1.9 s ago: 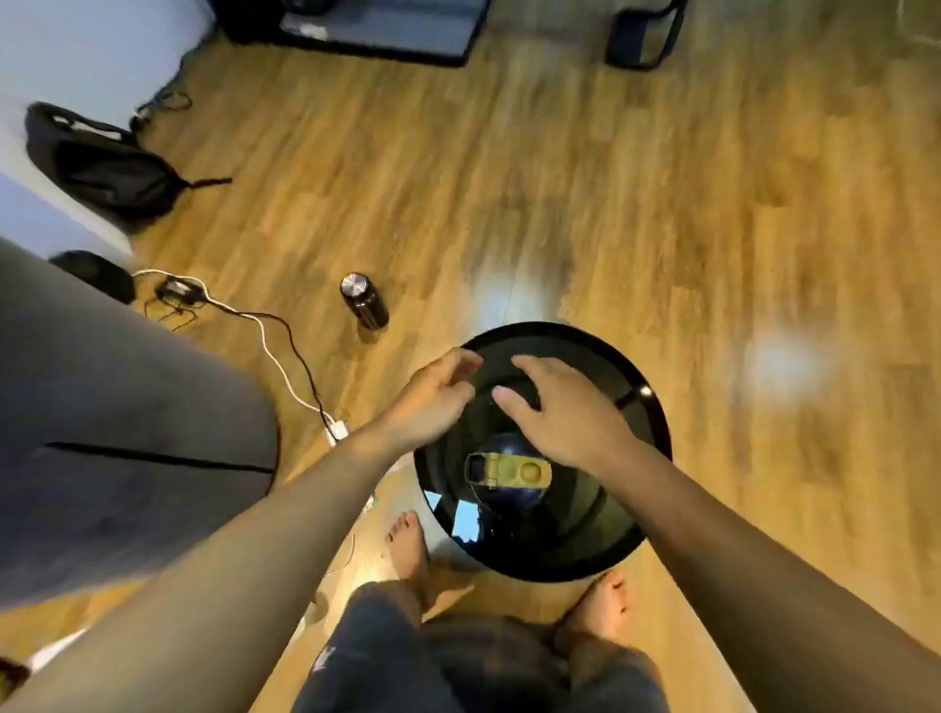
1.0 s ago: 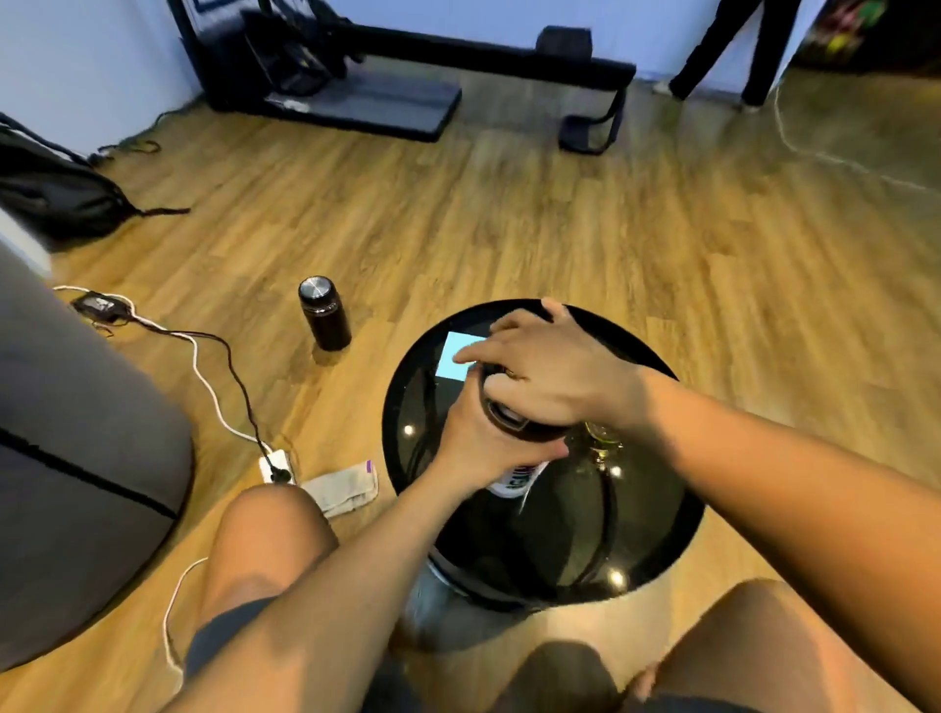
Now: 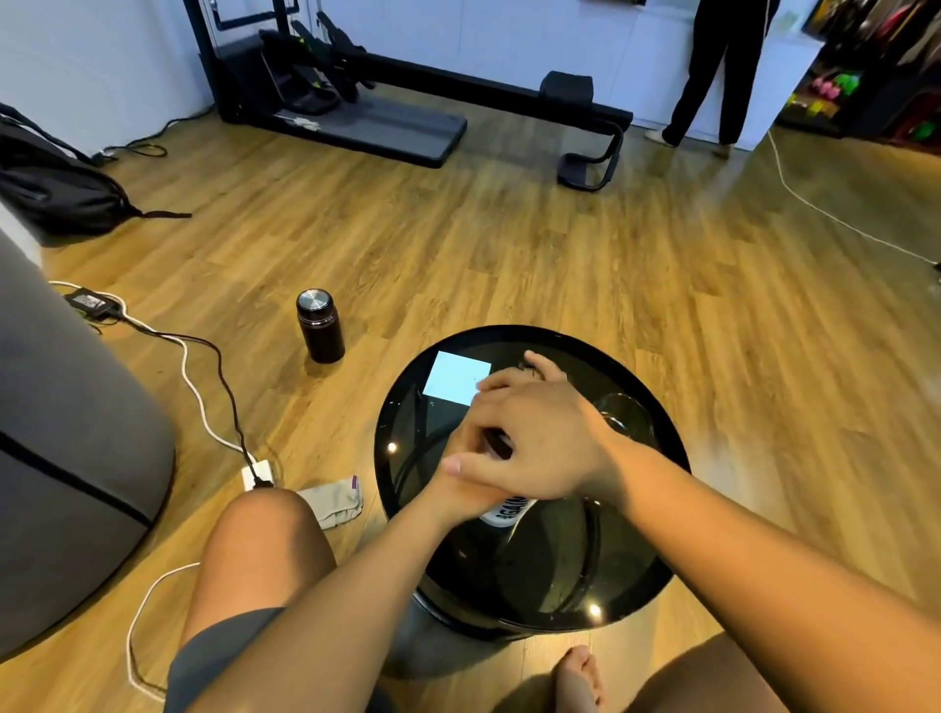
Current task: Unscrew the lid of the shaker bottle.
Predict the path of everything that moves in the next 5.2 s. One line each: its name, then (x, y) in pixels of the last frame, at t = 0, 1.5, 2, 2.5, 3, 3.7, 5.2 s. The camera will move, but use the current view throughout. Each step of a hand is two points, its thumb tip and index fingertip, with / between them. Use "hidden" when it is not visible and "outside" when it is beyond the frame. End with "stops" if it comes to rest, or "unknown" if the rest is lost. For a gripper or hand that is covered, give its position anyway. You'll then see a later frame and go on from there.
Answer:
left hand: (542, 481)/(514, 417) (551, 475)/(531, 423) (530, 485)/(516, 430) (556, 497)/(528, 409) (556, 494)/(524, 403) (540, 492)/(519, 420) (563, 500)/(517, 410)
right hand: (451, 441)/(468, 429) (459, 434)/(485, 447) (441, 440)/(465, 440) (501, 392)/(496, 397) (490, 378)/(524, 376) (434, 446)/(457, 442) (500, 451)/(501, 418)

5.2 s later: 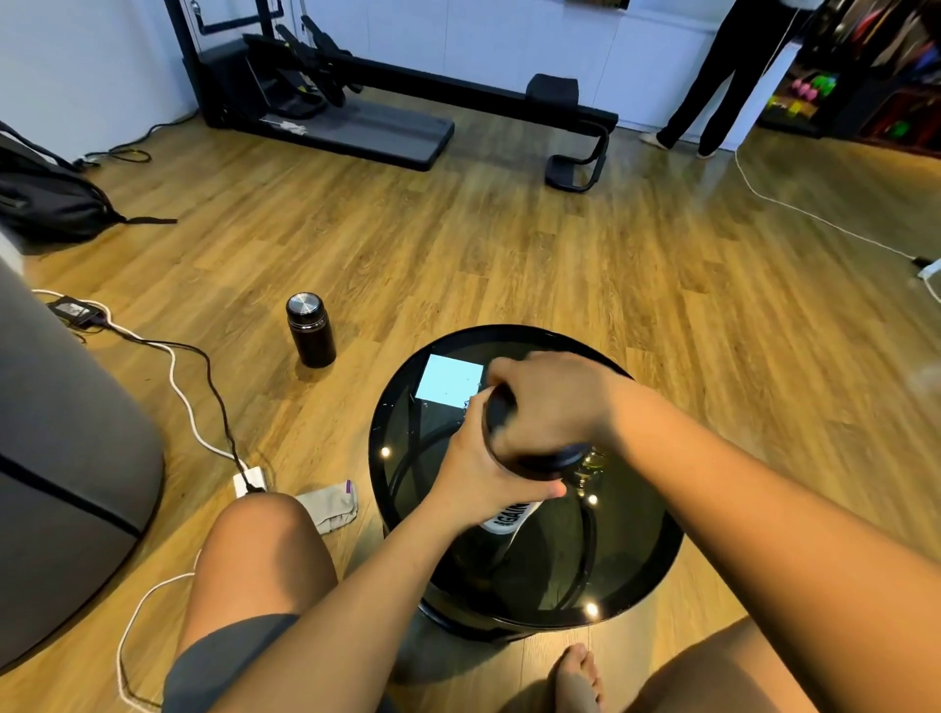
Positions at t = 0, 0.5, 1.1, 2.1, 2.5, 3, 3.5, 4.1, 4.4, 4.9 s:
right hand: (495, 447)/(496, 415) (512, 471)/(496, 389) (527, 474)/(488, 401) (503, 456)/(488, 417) (490, 397)/(513, 387) (497, 413)/(500, 388) (475, 395)/(500, 396) (449, 447)/(467, 433) (500, 399)/(519, 386) (495, 391)/(508, 401)

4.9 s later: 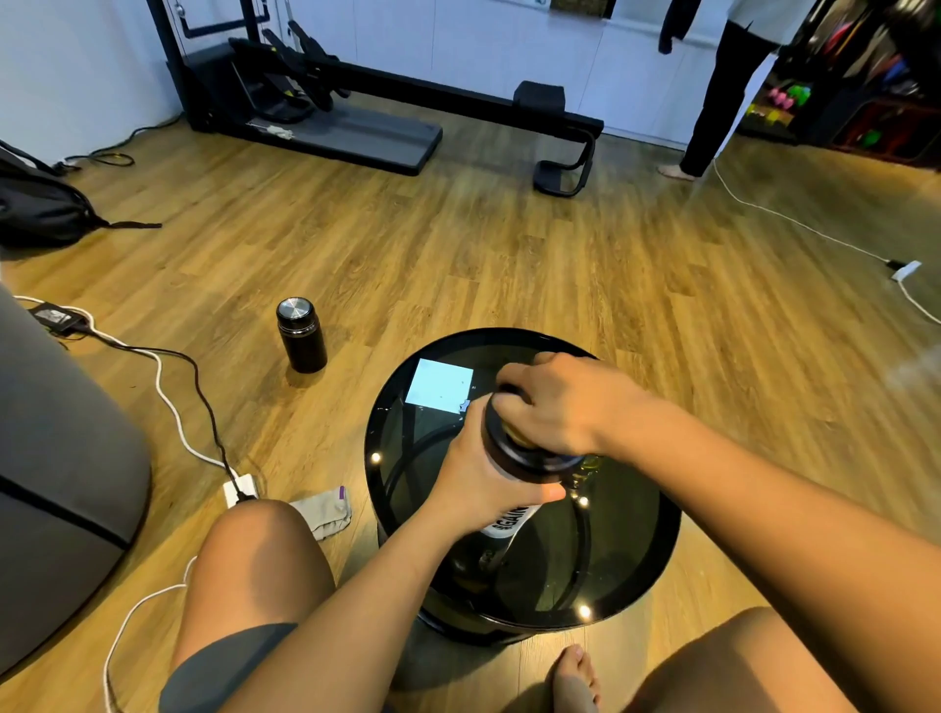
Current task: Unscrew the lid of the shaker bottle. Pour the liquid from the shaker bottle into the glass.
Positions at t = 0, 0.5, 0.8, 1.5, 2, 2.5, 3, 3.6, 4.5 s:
translucent shaker bottle: (510, 500) (510, 499) (511, 500) (527, 462) (532, 464) (549, 447) (566, 419) (546, 390) (538, 382)
black shaker lid with gold flip cap: (528, 434) (527, 433) (529, 433) (648, 450) (642, 519) (642, 514) (634, 507) stops
left hand: (559, 494)/(514, 409) (559, 495)/(506, 403) (563, 496)/(504, 395) (550, 509)/(515, 403) (561, 491)/(519, 407) (584, 464)/(548, 380) (594, 453)/(606, 366) (581, 440)/(593, 361) (571, 435)/(591, 348)
right hand: (494, 393)/(506, 403) (485, 433)/(495, 393) (501, 481)/(489, 382) (678, 432)/(640, 421) (691, 503)/(643, 493) (685, 498)/(639, 487) (679, 488)/(628, 482) (677, 488)/(628, 482) (671, 487)/(621, 482)

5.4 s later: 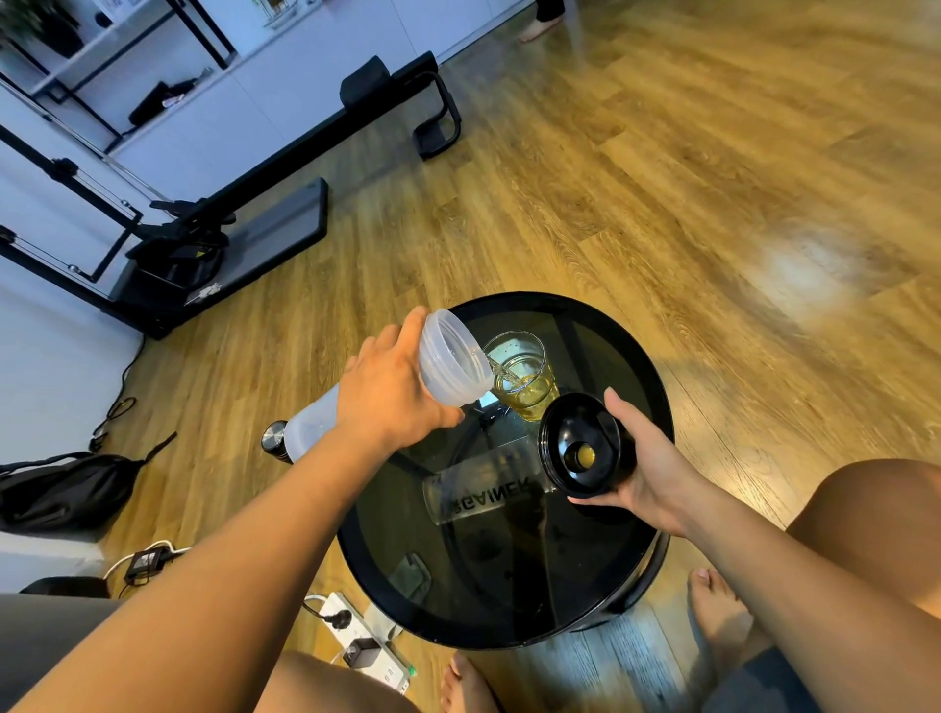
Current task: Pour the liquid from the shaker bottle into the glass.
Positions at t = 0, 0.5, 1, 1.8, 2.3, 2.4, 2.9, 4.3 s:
translucent shaker bottle: (391, 394) (389, 393) (386, 391) (385, 388) (383, 385) (382, 386) (379, 383) (368, 359)
left hand: (462, 418)/(425, 315) (460, 417)/(423, 310) (458, 415)/(423, 310) (455, 412)/(424, 307) (454, 411)/(422, 303) (454, 411)/(423, 303) (451, 410)/(422, 302) (446, 386)/(427, 278)

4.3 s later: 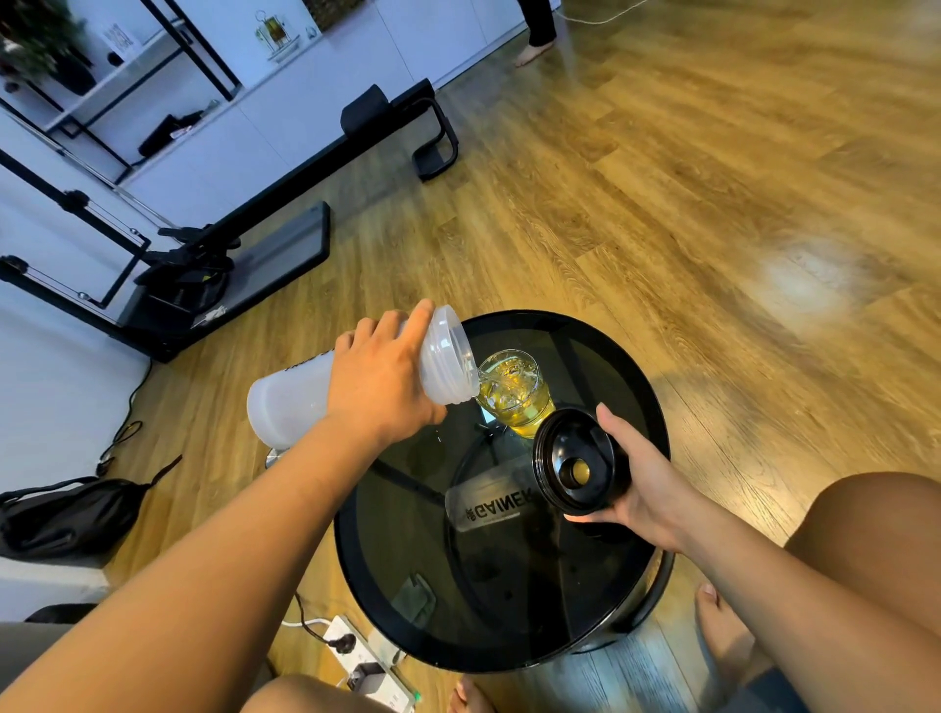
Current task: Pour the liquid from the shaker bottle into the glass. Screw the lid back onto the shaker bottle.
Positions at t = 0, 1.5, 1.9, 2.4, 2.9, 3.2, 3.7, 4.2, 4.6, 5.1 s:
translucent shaker bottle: (365, 382) (371, 328) (372, 334) (370, 336) (375, 339) (376, 342) (393, 365) (400, 500) (385, 526) (401, 539)
black shaker lid with gold flip cap: (579, 462) (578, 463) (579, 462) (579, 463) (579, 463) (579, 464) (581, 462) (600, 492) (488, 472) (330, 522)
left hand: (442, 406)/(421, 302) (424, 387)/(472, 318) (432, 385)/(469, 311) (428, 390)/(463, 313) (435, 392)/(466, 314) (440, 391)/(465, 314) (449, 373)/(389, 296) (439, 495)/(347, 440) (433, 525)/(333, 476) (441, 519)/(345, 470)
right hand: (593, 416)/(566, 427) (591, 418)/(566, 431) (591, 418)/(565, 431) (592, 418)/(564, 431) (590, 416)/(564, 432) (589, 417)/(564, 432) (589, 416)/(567, 429) (612, 439)/(581, 454) (465, 454)/(461, 419) (347, 573)/(294, 499)

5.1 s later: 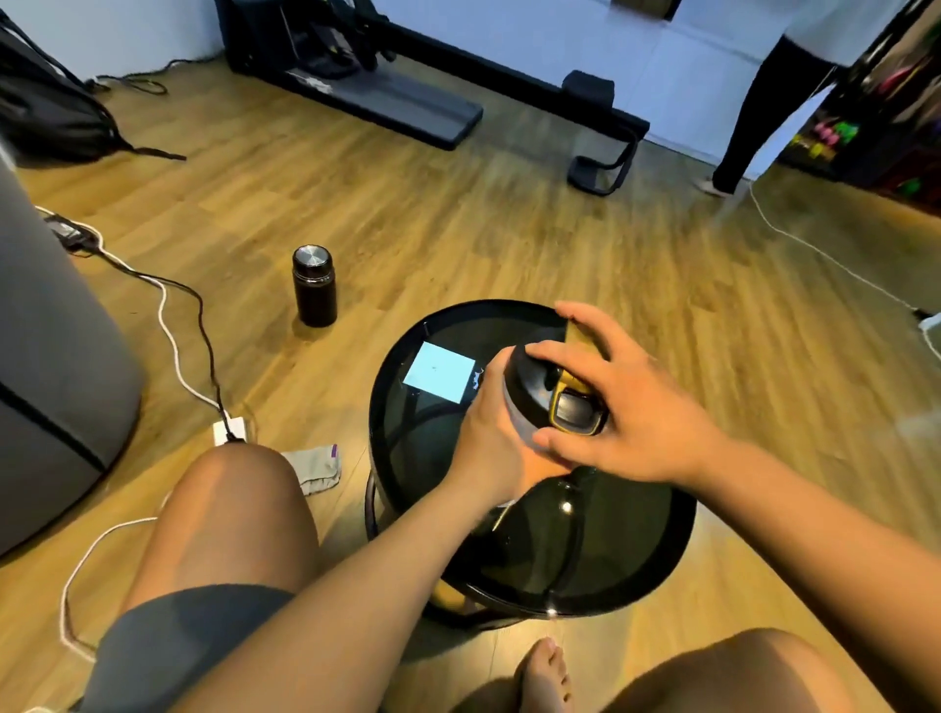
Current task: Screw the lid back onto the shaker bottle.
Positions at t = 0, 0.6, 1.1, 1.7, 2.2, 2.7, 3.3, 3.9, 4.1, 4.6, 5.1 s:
translucent shaker bottle: (522, 438) (523, 445) (517, 449) (532, 450) (536, 447) (527, 432) (528, 437) (532, 437) (529, 441) (562, 441) (560, 441)
black shaker lid with gold flip cap: (556, 388) (555, 386) (556, 382) (576, 380) (565, 373) (570, 362) (551, 370) (574, 364) (563, 374) (580, 380) (575, 387)
left hand: (580, 455)/(517, 351) (589, 457)/(528, 353) (576, 462)/(523, 344) (586, 450)/(544, 354) (611, 448)/(535, 346) (580, 440)/(544, 346) (599, 445)/(511, 335) (568, 447)/(540, 351) (566, 445)/(542, 350) (629, 453)/(542, 350) (631, 450)/(549, 354)
right hand: (539, 434)/(530, 344) (530, 436)/(525, 356) (510, 364)/(535, 302) (575, 383)/(540, 271) (527, 420)/(527, 321) (549, 413)/(532, 319) (505, 347)/(531, 340) (525, 348)/(535, 337) (521, 360)/(519, 338) (535, 332)/(575, 351) (538, 332)/(566, 349)

